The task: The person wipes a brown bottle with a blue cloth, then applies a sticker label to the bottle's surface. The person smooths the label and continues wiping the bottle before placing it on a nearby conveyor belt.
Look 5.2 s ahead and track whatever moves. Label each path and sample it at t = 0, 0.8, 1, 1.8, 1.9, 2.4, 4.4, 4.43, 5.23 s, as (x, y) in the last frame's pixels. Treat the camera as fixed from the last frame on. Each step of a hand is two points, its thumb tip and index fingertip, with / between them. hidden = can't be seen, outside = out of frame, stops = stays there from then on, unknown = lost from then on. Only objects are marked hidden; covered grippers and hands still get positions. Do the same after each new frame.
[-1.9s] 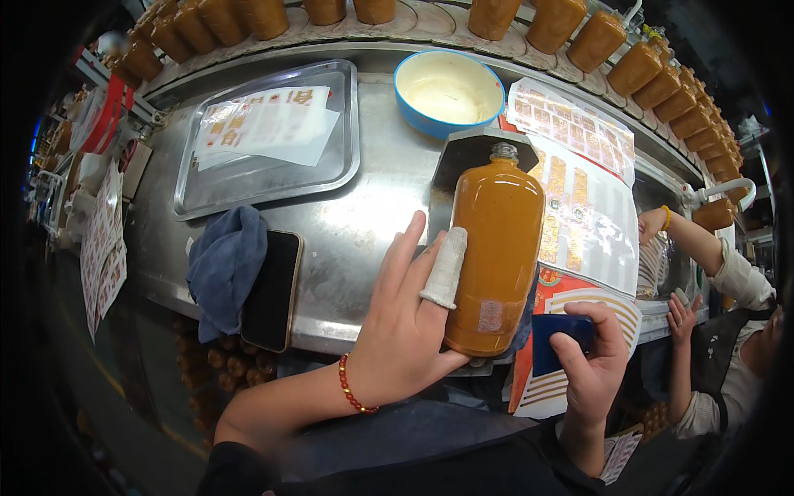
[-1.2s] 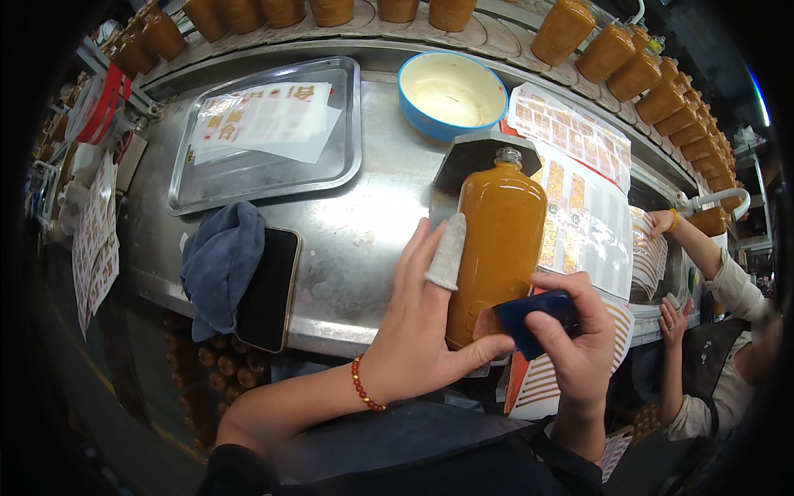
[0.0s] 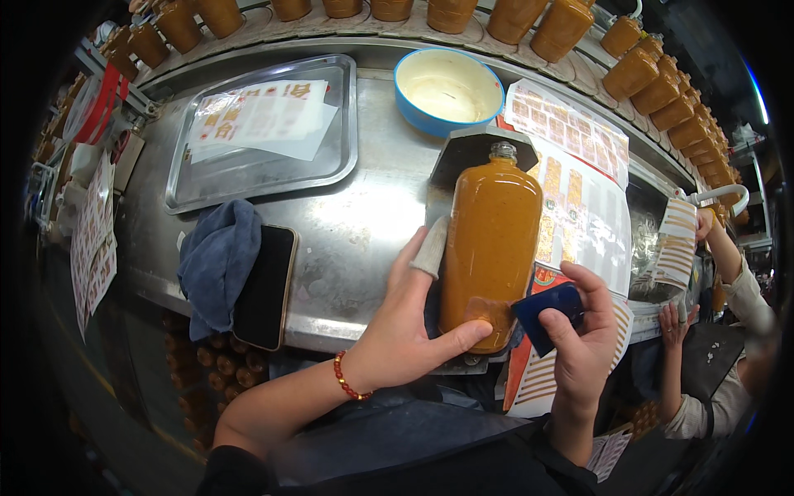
brown ceramic bottle: (491, 252) (463, 265) (469, 266) (461, 268) (459, 267) (452, 271) stops
blue plastic scraper: (548, 316) (500, 267) (511, 261) (497, 255) (494, 254) (485, 257) stops
left hand: (484, 333)/(446, 247) (453, 340)/(454, 289) (465, 343)/(462, 280) (465, 337)/(429, 253) (464, 337)/(429, 253) (450, 338)/(425, 251) (444, 325)/(419, 241) (443, 327)/(419, 242) (448, 331)/(426, 249)
right hand: (539, 311)/(559, 270) (492, 268)/(489, 212) (508, 248)/(505, 197) (499, 239)/(499, 192) (497, 238)/(497, 191) (486, 242)/(489, 194) stops

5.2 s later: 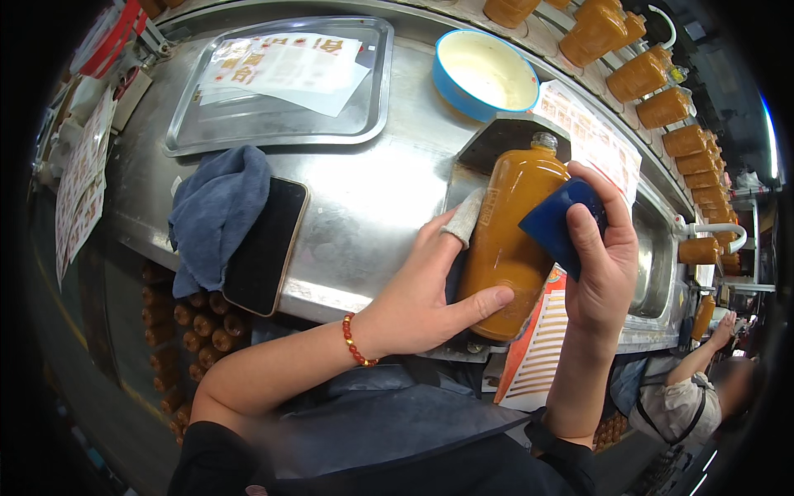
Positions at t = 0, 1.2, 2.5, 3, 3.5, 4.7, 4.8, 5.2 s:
brown ceramic bottle: (514, 239) (518, 238) (521, 247) (544, 241) (553, 230) (566, 230) stops
blue plastic scraper: (560, 224) (495, 346) (528, 330) (550, 349) (557, 320) (571, 326) (592, 302) (595, 302)
left hand: (506, 305)/(482, 217) (492, 330)/(499, 212) (500, 337)/(499, 218) (513, 339)/(519, 203) (526, 336)/(527, 196) (541, 333)/(569, 207) (541, 325)/(575, 201) (539, 319)/(558, 195)
right hand: (570, 207)/(570, 163) (511, 371)/(499, 342) (531, 358)/(533, 337) (554, 360)/(562, 340) (572, 339)/(572, 310) (587, 337)/(594, 313) (589, 327)/(596, 304) (590, 325)/(595, 303)

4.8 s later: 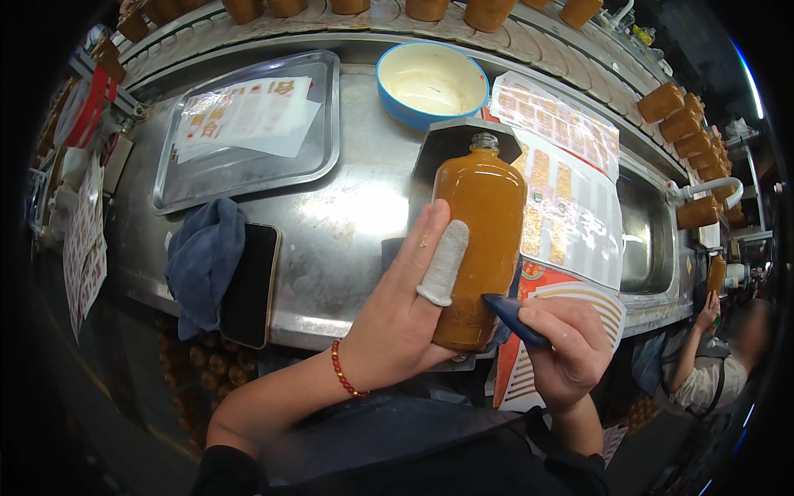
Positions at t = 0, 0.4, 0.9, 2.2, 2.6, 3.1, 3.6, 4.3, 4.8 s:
brown ceramic bottle: (475, 246) (475, 243) (472, 249) (530, 253) (535, 240) (536, 242) (523, 233) (498, 245) (480, 253)
blue plastic scraper: (514, 319) (518, 318) (479, 351) (583, 328) (592, 310) (594, 316) (555, 323) (521, 339) (538, 336)
left hand: (474, 342)/(462, 221) (472, 336)/(448, 217) (465, 339)/(439, 221) (522, 332)/(497, 223) (524, 294)/(511, 203) (547, 314)/(506, 212) (528, 331)/(485, 202) unknown
right hand: (519, 343)/(512, 323) (521, 341)/(510, 321) (503, 362)/(488, 341) (573, 329)/(585, 305) (585, 313)/(593, 290) (581, 321)/(594, 299) (567, 332)/(571, 306) (536, 343)/(531, 321) (522, 337)/(539, 319)

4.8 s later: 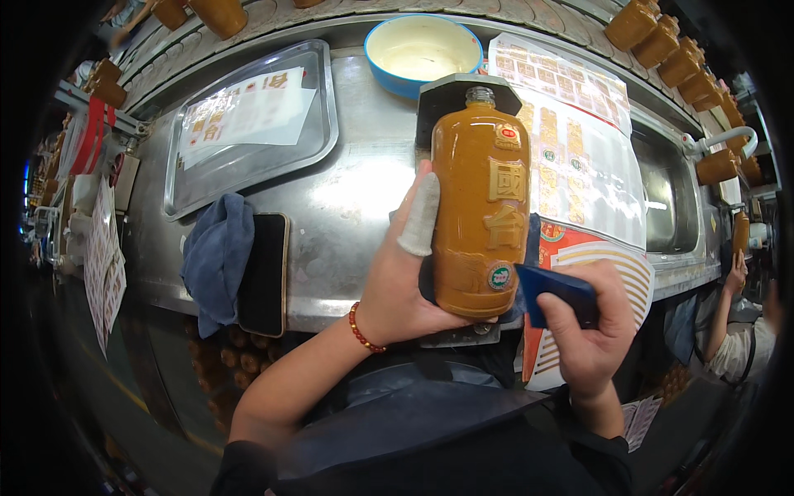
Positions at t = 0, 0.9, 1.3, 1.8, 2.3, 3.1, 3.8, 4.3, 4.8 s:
brown ceramic bottle: (479, 207) (513, 201) (486, 189) (452, 201) (452, 207) (504, 180) (513, 191) (521, 190) (500, 188)
blue plastic scraper: (555, 295) (571, 313) (521, 305) (475, 290) (471, 307) (592, 262) (601, 248) (598, 266) (554, 283)
left hand: (487, 316)/(432, 167) (512, 311)/(468, 164) (496, 300)/(459, 159) (465, 307)/(410, 172) (446, 317)/(399, 183) (515, 290)/(464, 149) (512, 293)/(484, 172) (512, 295)/(491, 170) (500, 304)/(463, 166)
right hand: (537, 297)/(553, 274) (561, 322)/(573, 292) (532, 328)/(513, 289) (495, 326)/(455, 290) (500, 342)/(462, 310) (570, 254)/(581, 238) (591, 244)/(598, 229) (600, 277)/(612, 246) (569, 305)/(560, 265)

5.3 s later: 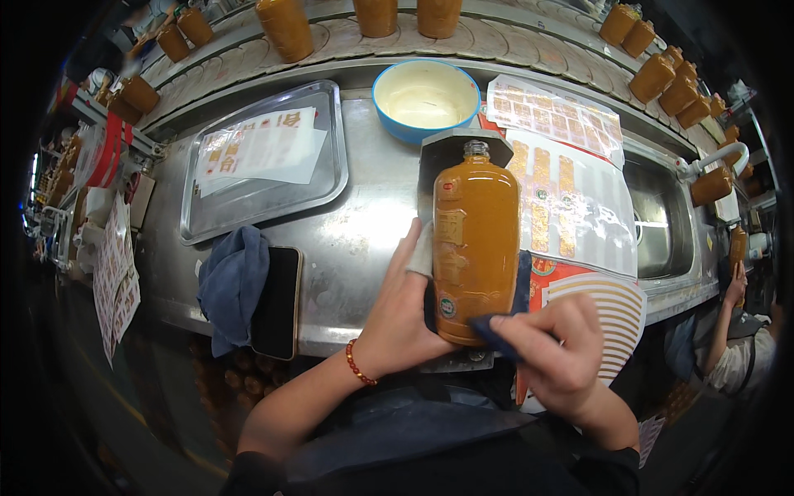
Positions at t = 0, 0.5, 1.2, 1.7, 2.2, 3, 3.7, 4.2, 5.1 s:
brown ceramic bottle: (475, 247) (455, 253) (465, 245) (471, 237) (463, 229) (438, 246) (416, 279) (417, 286) (423, 266)
blue plastic scraper: (496, 334) (474, 339) (510, 270) (512, 254) (510, 220) (423, 356) (416, 357) (453, 388) (440, 343)
left hand: (472, 333)/(446, 230) (450, 341)/(421, 236) (465, 338)/(430, 215) (474, 326)/(441, 205) (479, 311)/(454, 202) (434, 330)/(410, 255) (420, 344)/(393, 281) (434, 361)/(402, 267) (438, 343)/(403, 242)
right hand: (531, 330)/(513, 305) (505, 340)/(481, 313) (516, 271)/(510, 249) (528, 255)/(512, 224) (522, 235)/(503, 203) (459, 350)/(424, 333) (442, 358)/(415, 339) (447, 394)/(438, 374) (454, 348)/(437, 329)

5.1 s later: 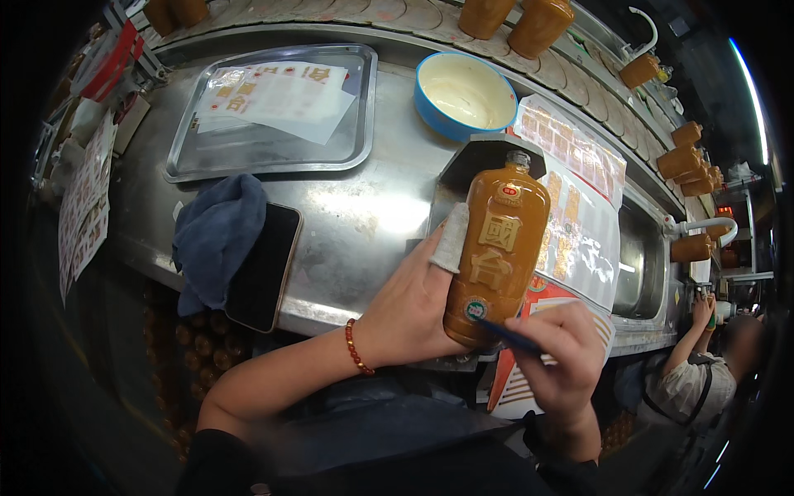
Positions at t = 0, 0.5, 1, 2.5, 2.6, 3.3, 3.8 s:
brown ceramic bottle: (498, 252) (497, 252) (507, 251) (458, 417) (432, 432) (111, 402) (137, 375)
blue plastic scraper: (507, 335) (501, 330) (502, 336) outside outside hidden hidden
left hand: (494, 334)/(481, 222) (483, 325)/(477, 240) (493, 326)/(498, 225) (496, 327)/(511, 346) (476, 377)/(497, 378) (102, 403)/(101, 402) (131, 372)/(132, 378)
right hand: (513, 341)/(515, 320) (511, 353)/(498, 325) (527, 350)/(517, 318) outside outside (144, 399)/(132, 389) (123, 336)/(115, 327)

